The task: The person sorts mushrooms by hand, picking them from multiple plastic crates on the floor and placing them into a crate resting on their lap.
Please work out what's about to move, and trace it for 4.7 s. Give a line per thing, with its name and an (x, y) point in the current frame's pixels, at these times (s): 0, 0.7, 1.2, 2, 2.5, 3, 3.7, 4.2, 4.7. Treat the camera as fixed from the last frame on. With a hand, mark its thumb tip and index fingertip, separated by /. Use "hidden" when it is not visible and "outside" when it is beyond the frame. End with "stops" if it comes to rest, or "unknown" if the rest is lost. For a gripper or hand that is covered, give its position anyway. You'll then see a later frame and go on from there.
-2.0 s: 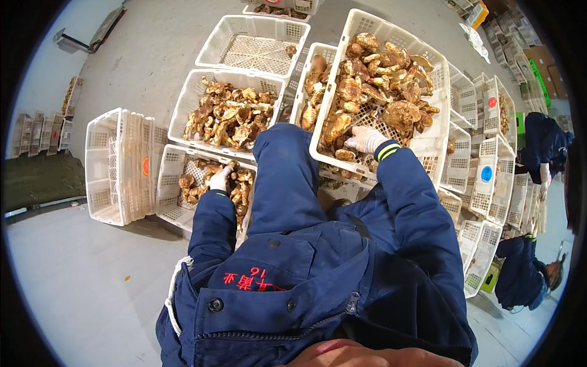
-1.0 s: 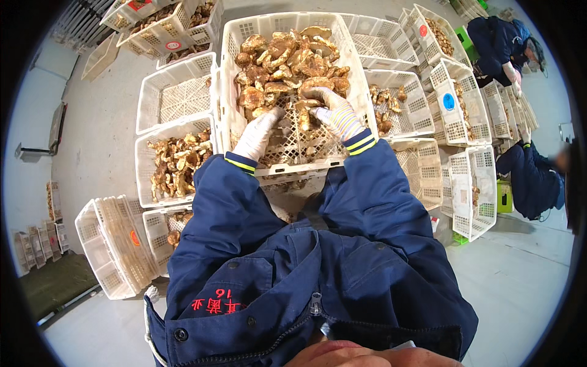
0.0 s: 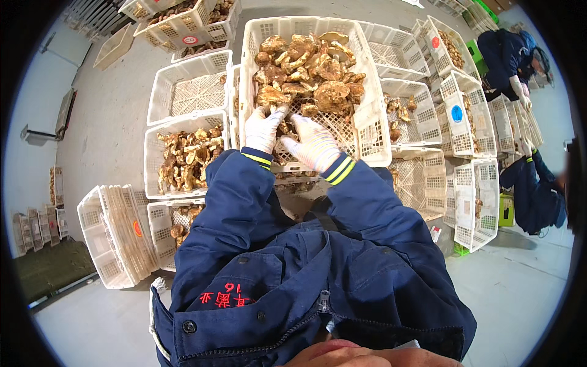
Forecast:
round-capped mushroom with thick stem: (287, 128) (416, 106) (400, 150) hidden hidden hidden hidden hidden hidden
mushroom with pale broken cap: hidden hidden hidden hidden (303, 140) (314, 118) (308, 97) (312, 106) (313, 98)
left hand: (285, 108)/(279, 105) (286, 131)/(272, 109) (279, 131)/(269, 102) (280, 122)/(267, 107) (294, 133)/(281, 133) (299, 107)/(305, 101) (298, 116)/(297, 112) (289, 106)/(289, 108) (290, 110)/(291, 120)
right hand: (287, 136)/(297, 117) (417, 128)/(404, 134) (399, 155)/(394, 162) (416, 122)/(405, 122) (310, 132)/(320, 121) (314, 110)/(309, 109) (325, 100)/(314, 83) (316, 108)/(324, 96) (318, 108)/(319, 87)

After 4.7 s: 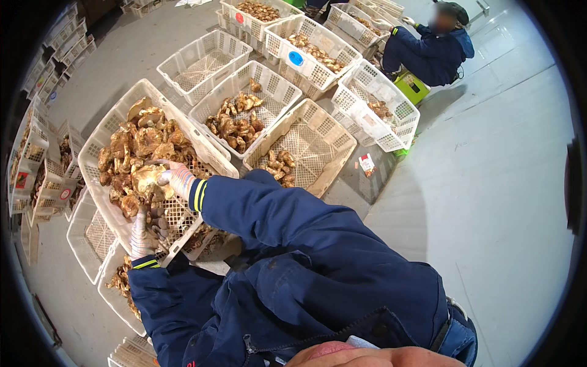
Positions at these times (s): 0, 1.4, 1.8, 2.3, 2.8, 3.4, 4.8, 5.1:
mushroom with pale broken cap: (149, 181) (123, 278) hidden hidden hidden hidden hidden hidden
brown mushroom with curved stem: hidden hidden (136, 184) (134, 193) (142, 186) (139, 193) (261, 132) hidden
left hand: (138, 210)/(149, 211) (128, 281)/(128, 279) (157, 213)/(142, 201) (131, 195)/(122, 183) (145, 196)/(148, 188) (147, 200)/(142, 193) (136, 208)/(137, 206) (135, 205)/(136, 200)
right hand: (157, 184)/(147, 166) (162, 179)/(157, 180) (159, 169)/(153, 171) (150, 187)/(149, 196) (161, 197)/(162, 183) (158, 203)/(154, 187) (250, 137)/(254, 134) (187, 100)/(184, 97)

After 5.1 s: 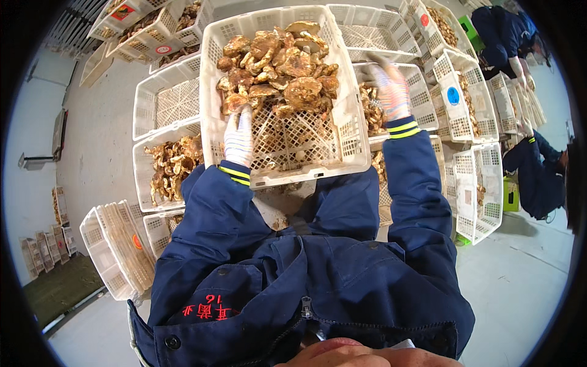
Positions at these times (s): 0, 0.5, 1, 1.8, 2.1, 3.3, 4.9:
large flat-capped mushroom: (303, 92) (307, 93) (301, 90) (295, 92) (295, 93) (288, 88) (193, 147)
left hand: (247, 111)/(248, 107) (256, 108)/(260, 104) (261, 108)/(263, 97) (270, 113)/(282, 115) (260, 104)/(269, 106) (276, 124)/(280, 115) (200, 266)/(197, 267)
right hand: (373, 65)/(367, 57) (307, 97)/(308, 89) (325, 71)/(319, 66) (290, 104)/(288, 94) (287, 108)/(291, 93) (290, 100)/(289, 92) (314, 90)/(311, 99)

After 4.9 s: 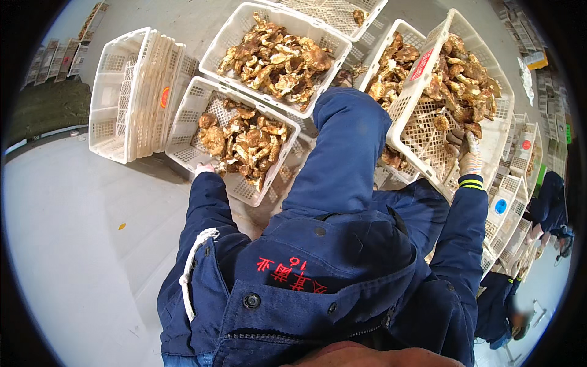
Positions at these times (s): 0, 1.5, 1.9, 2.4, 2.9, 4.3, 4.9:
small pale mushroom piece: hidden (435, 118) (433, 113) (429, 105) (250, 117) hidden hidden
medium brown-capped mushroom: hidden hidden hidden hidden (414, 78) (414, 74) (425, 67)
broad-capped mushroom with long stem: hidden hidden hidden hidden hidden (446, 100) (469, 104)
left hand: (210, 167)/(205, 165) (283, 126)/(281, 118) (455, 106)/(453, 93) (453, 126)/(453, 106) (273, 122)/(265, 103) (441, 99)/(438, 92) (448, 94)/(451, 83)
right hand: (469, 131)/(455, 129) (476, 133)/(471, 126) (432, 127)/(431, 108) (474, 130)/(469, 121) (464, 135)/(466, 129) (448, 125)/(449, 119) (469, 128)/(464, 120)

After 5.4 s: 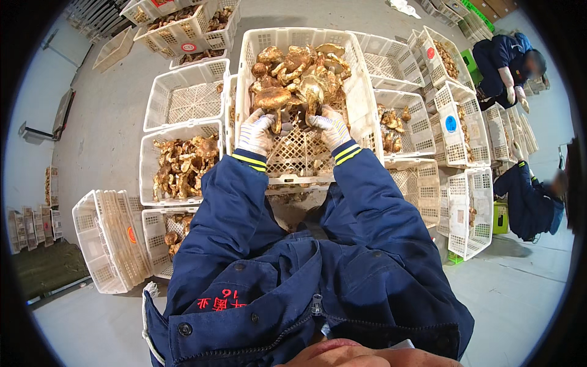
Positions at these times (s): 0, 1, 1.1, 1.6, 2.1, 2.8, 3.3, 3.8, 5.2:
medium brown-capped mushroom: (273, 100) (305, 102) (300, 110) (316, 116) (418, 145) hidden hidden hidden hidden
broad-capped mushroom with long stem: (313, 92) (326, 82) stops
small ragged mushroom piece: hidden hidden hidden hidden (344, 136) (344, 136) (329, 133) (289, 121) (186, 137)
left hand: (272, 114)/(274, 103) (281, 107)/(269, 84) (293, 114)/(284, 92) (270, 110)/(270, 109) (287, 124)/(281, 110) (269, 131)/(264, 120) (292, 117)/(294, 116) (299, 124)/(297, 108) (190, 145)/(185, 140)
right hand: (310, 116)/(307, 104) (325, 122)/(327, 104) (320, 128)/(322, 112) (338, 129)/(334, 111) (417, 156)/(423, 154) (401, 110)/(395, 106) (325, 129)/(326, 119) (326, 112)/(331, 106) (315, 125)/(316, 123)

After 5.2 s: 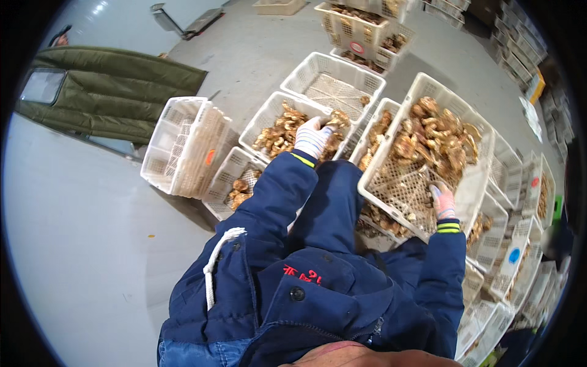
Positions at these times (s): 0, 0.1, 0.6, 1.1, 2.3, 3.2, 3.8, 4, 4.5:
broad-capped mushroom with long stem: (458, 158) (458, 158) (458, 158) (458, 158) (459, 168) (453, 168) (452, 165) (451, 169) (353, 122)
left hand: (334, 129)/(330, 122) (317, 124)/(306, 112) (408, 157)/(406, 142) (391, 137)/(390, 123) (434, 195)/(434, 201) (430, 173)/(435, 184) (434, 194)/(427, 199) (432, 191)/(433, 183) (360, 158)/(366, 153)
right hand: (430, 185)/(431, 183) (428, 186)/(429, 181) (421, 191)/(422, 189) (433, 175)/(439, 162) (449, 182)/(447, 170) (450, 175)/(443, 167) (445, 174)/(433, 167) (441, 172)/(440, 171) (431, 206)/(440, 196)

